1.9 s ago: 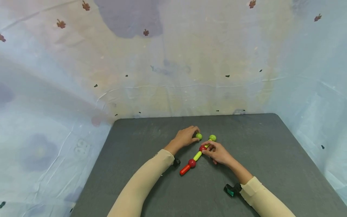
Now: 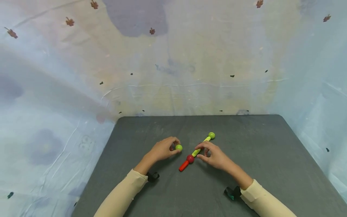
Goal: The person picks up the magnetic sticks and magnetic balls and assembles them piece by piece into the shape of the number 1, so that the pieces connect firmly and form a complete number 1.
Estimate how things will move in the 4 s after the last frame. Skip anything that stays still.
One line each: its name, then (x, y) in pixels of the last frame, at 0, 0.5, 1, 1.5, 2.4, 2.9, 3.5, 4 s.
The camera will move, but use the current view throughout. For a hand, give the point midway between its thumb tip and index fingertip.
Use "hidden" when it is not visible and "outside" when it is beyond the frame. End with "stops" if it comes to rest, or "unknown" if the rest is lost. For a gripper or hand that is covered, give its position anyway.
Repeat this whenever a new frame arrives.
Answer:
green magnetic ball: (179, 148) (174, 157) (175, 165) (176, 170) (177, 172) (179, 174) (183, 176) (187, 175)
left hand: (178, 149) (174, 159) (174, 168) (174, 172) (175, 174) (178, 176) (181, 179) (185, 178)
right hand: (194, 154) (187, 160) (184, 164) (184, 165) (185, 163) (190, 161) (189, 160) (188, 157)

